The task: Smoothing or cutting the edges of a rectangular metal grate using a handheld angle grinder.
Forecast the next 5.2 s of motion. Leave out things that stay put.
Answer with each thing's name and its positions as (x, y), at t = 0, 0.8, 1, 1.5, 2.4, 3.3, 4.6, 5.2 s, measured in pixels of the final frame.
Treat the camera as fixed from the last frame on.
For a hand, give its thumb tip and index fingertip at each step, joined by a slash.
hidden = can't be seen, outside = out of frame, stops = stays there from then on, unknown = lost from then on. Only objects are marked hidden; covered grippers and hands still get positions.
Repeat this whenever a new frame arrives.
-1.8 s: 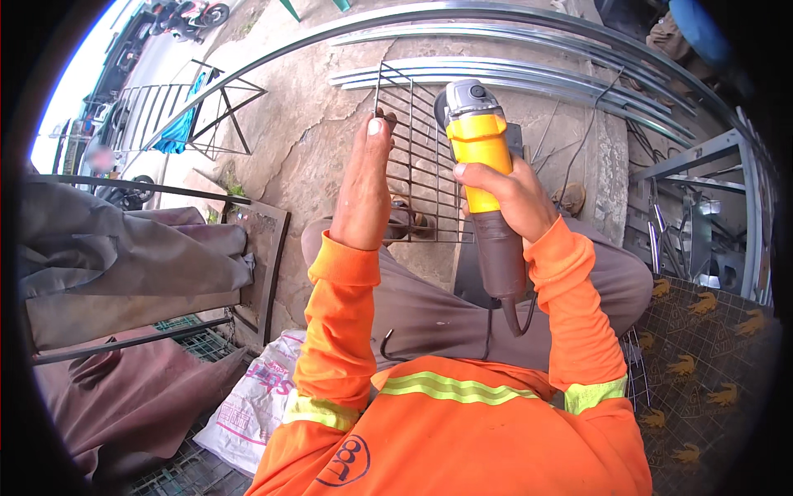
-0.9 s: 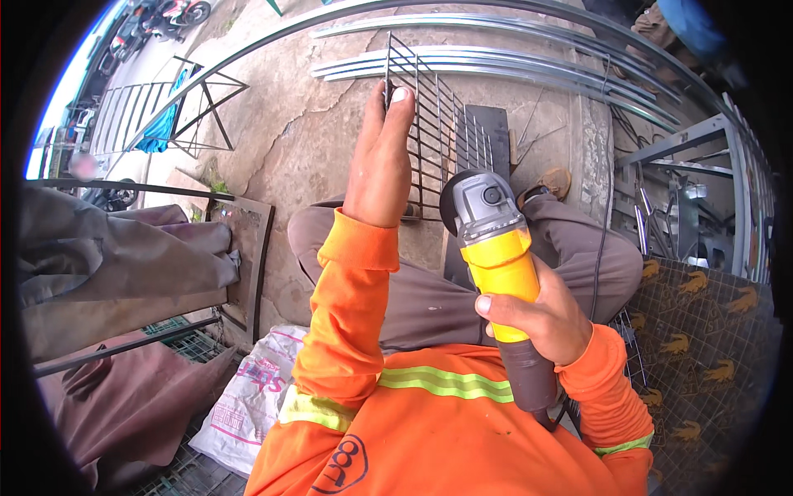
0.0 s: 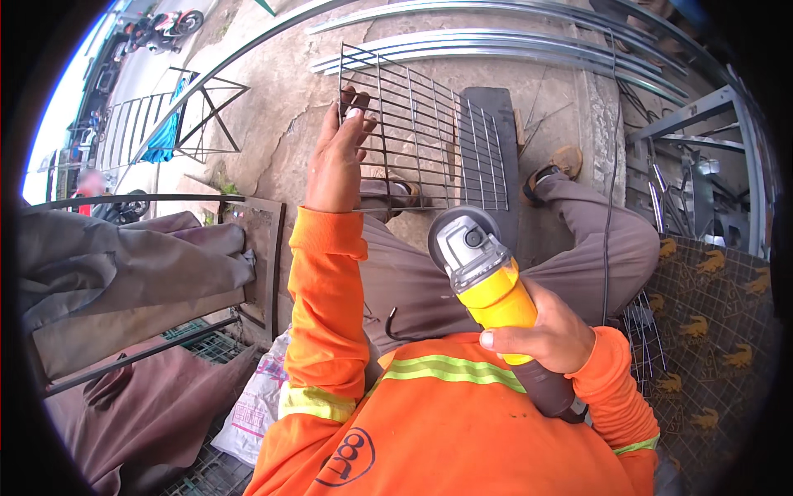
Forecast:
yellow angle grinder: (504, 310) (461, 202) (453, 165) (464, 230) (584, 267) (591, 259) (596, 285) (553, 241)
rectangular metal wire grate: (419, 139) (402, 147) (399, 148) (399, 145) (459, 139) (468, 168) (435, 129) (399, 158)
left hand: (353, 111)/(350, 93) (323, 141)/(325, 122) (323, 143)/(325, 126) (316, 140)/(320, 123) (401, 186)/(405, 180) (456, 115)/(432, 115) (401, 153)/(389, 127) (330, 153)/(342, 150)
right hand: (489, 329)/(485, 298) (449, 215)/(439, 207) (437, 164)/(431, 164) (450, 244)/(443, 235) (576, 284)/(565, 261) (585, 270)/(571, 254) (584, 295)/(574, 272) (540, 244)/(539, 230)

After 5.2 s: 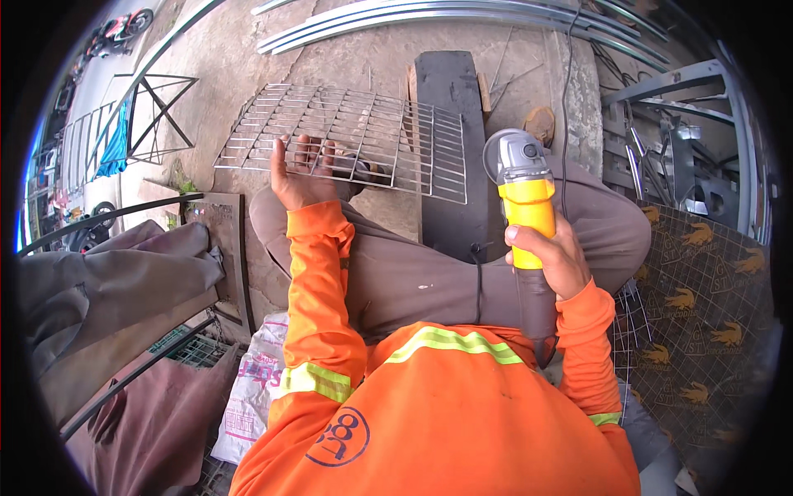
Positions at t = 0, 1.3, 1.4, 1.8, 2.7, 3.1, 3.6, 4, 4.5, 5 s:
yellow angle grinder: (529, 226) (469, 186) (476, 158) (472, 190) (479, 155) (479, 177) (483, 191) (486, 209) (487, 215) (489, 243)
rectangular metal wire grate: (349, 139) (327, 122) (331, 122) (331, 122) (341, 131) (329, 124) (321, 117) (328, 116) (327, 115) (335, 115)
left hand: (271, 143)/(286, 137) (295, 129)/(286, 125) (299, 129)/(289, 127) (298, 124)/(289, 123) (302, 130)/(292, 132) (302, 129)/(293, 129) (312, 122)/(303, 119) (318, 122)/(310, 116) (320, 113)/(307, 109) (324, 118)/(305, 113)
right hand: (514, 231)/(512, 212) (452, 185)/(456, 187) (458, 150)/(462, 158) (457, 192)/(461, 195) (459, 147)/(465, 149) (457, 173)/(465, 172) (463, 189)/(471, 183) (466, 212)/(473, 202) (468, 219)/(472, 206) (472, 252)/(476, 234)

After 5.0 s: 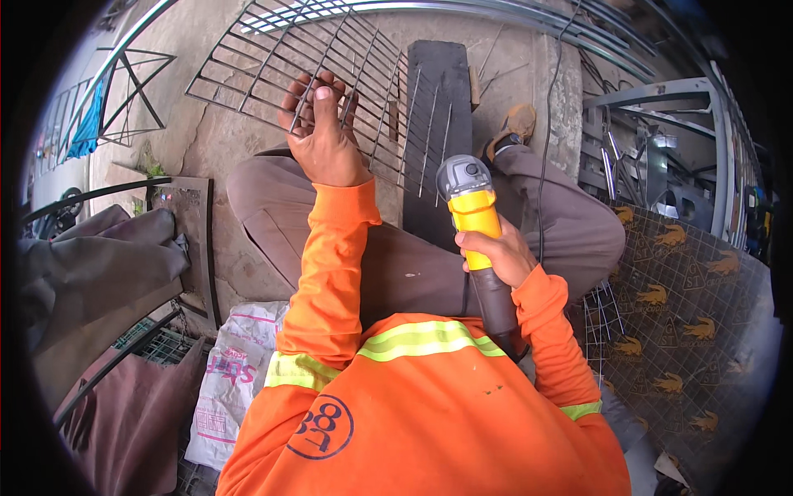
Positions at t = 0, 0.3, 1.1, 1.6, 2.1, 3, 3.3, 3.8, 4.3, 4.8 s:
yellow angle grinder: (477, 232) (476, 241) (490, 236) (480, 198) (475, 209) (479, 138) (478, 205) (486, 252) (480, 166) (478, 161)
rectangular metal wire grate: (332, 89) (330, 85) (323, 100) (327, 96) (329, 93) (326, 92) (330, 90) (330, 97) (329, 101) (334, 112)
left hand: (322, 90)/(300, 85) (319, 88)/(297, 84) (291, 102)/(272, 103) (299, 104)/(280, 106) (299, 106)/(277, 107) (298, 98)/(277, 98) (299, 98)/(277, 98) (287, 90)/(271, 91) (288, 99)/(272, 101) (283, 102)/(275, 101)
right hand: (461, 240)/(463, 223) (461, 251)/(462, 233) (501, 235)/(467, 233) (495, 191)/(459, 195) (500, 202)/(454, 205) (499, 124)/(461, 127) (496, 193)/(457, 200) (495, 246)/(468, 255) (482, 157)/(461, 170) (483, 151)/(456, 165)

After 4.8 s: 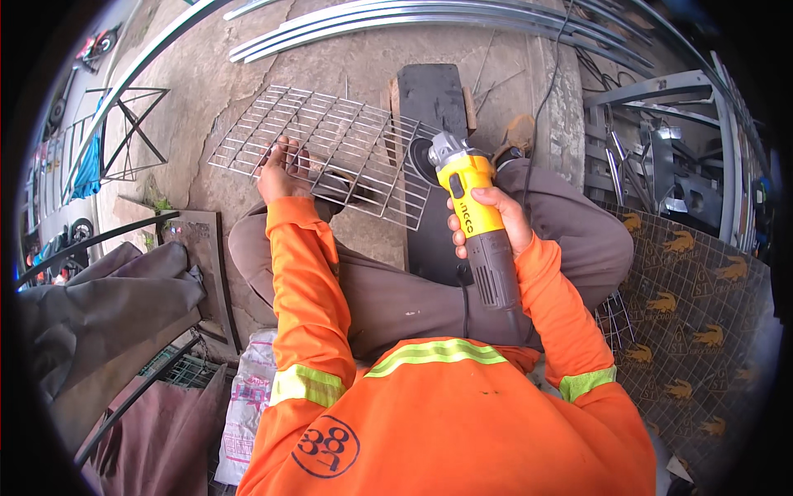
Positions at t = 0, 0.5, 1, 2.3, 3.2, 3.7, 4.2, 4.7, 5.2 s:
yellow angle grinder: (475, 201) (485, 263) (482, 247) (471, 188) (467, 267) (467, 165) (468, 274) (466, 176) (479, 215)
rectangular metal wire grate: (328, 151) (342, 153) (332, 145) (328, 147) (321, 144) (318, 143) (325, 145) (325, 149) (314, 137)
left hand: (277, 147)/(269, 146) (281, 154)/(287, 147) (288, 149)/(275, 149) (290, 158)/(275, 159) (294, 167)/(281, 164) (293, 166)/(282, 164) (295, 160)/(278, 160) (291, 162)/(277, 162) (291, 146)/(275, 143)
right hand: (477, 192)/(453, 205) (506, 253)/(463, 258) (497, 237)/(464, 243) (457, 186)/(458, 188) (460, 267)/(450, 268) (462, 155)/(451, 166) (463, 276)/(450, 275) (458, 168)/(450, 179) (467, 218)/(464, 219)

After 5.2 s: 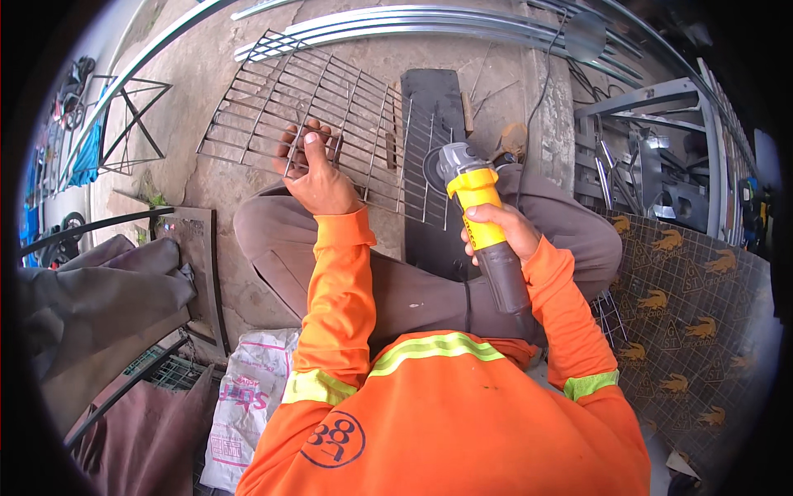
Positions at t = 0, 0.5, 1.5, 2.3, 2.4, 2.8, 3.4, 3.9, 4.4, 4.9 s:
yellow angle grinder: (481, 211) (485, 265) (496, 250) (487, 253) (486, 249) (485, 242) (490, 240) (494, 241) (487, 227) (478, 237)
rectangular metal wire grate: (331, 129) (354, 133) (383, 114) (369, 124) (365, 120) (369, 110) (370, 111) (371, 112) (376, 109) (364, 119)
left hand: (310, 135)/(292, 132) (317, 143)/(303, 137) (389, 140)/(373, 129) (365, 137)/(355, 128) (362, 135)/(352, 126) (369, 127)/(359, 116) unknown
right hand: (471, 213)/(466, 216) (481, 271)/(459, 270) (488, 267)/(485, 256) (482, 263)/(477, 255) (480, 259)/(476, 251) (480, 249)/(477, 245) (484, 251)/(481, 244) (482, 251)/(477, 234) (481, 239)/(476, 234) (472, 240)/(469, 236)

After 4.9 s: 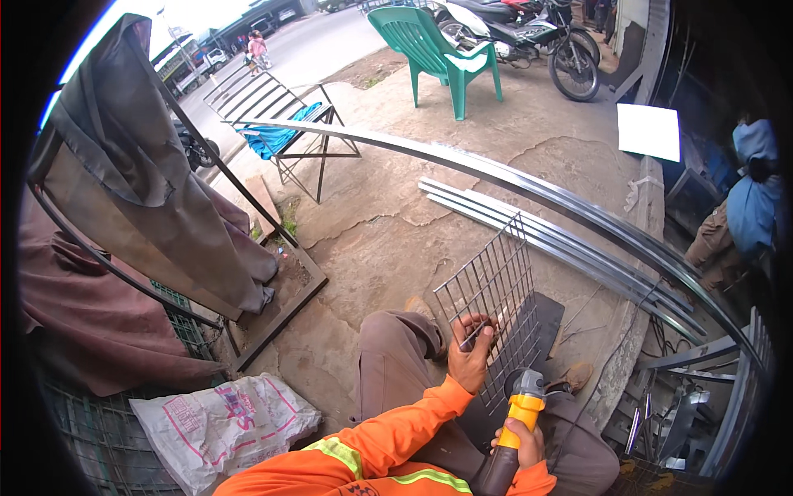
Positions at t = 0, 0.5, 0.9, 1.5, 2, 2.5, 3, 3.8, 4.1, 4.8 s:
yellow angle grinder: (518, 422) (521, 411) (525, 405) (527, 399) (532, 384) (540, 374) (545, 364) (520, 424) (510, 443) (510, 426)
rectangular metal wire grate: (498, 308) (494, 305) (492, 312) (495, 309) (493, 312) (497, 313) (496, 315) (480, 307) (491, 314) (499, 308)
left hand: (491, 331)/(483, 318) (481, 312)/(469, 299) (473, 315)/(460, 303) (478, 315)/(464, 302) (477, 322)/(463, 308) (480, 327)/(469, 314) (483, 330)/(469, 314) (473, 314)/(456, 299) (490, 331)/(478, 312) (479, 324)/(471, 308)
right hand: (514, 421)/(512, 419) (511, 410)/(508, 407) (514, 403)/(511, 403) (517, 397)/(515, 395) (524, 381)/(519, 380) (528, 370)/(528, 367) (535, 359)/(534, 356) (509, 425)/(513, 417) (501, 442)/(503, 432) (512, 428)/(496, 416)

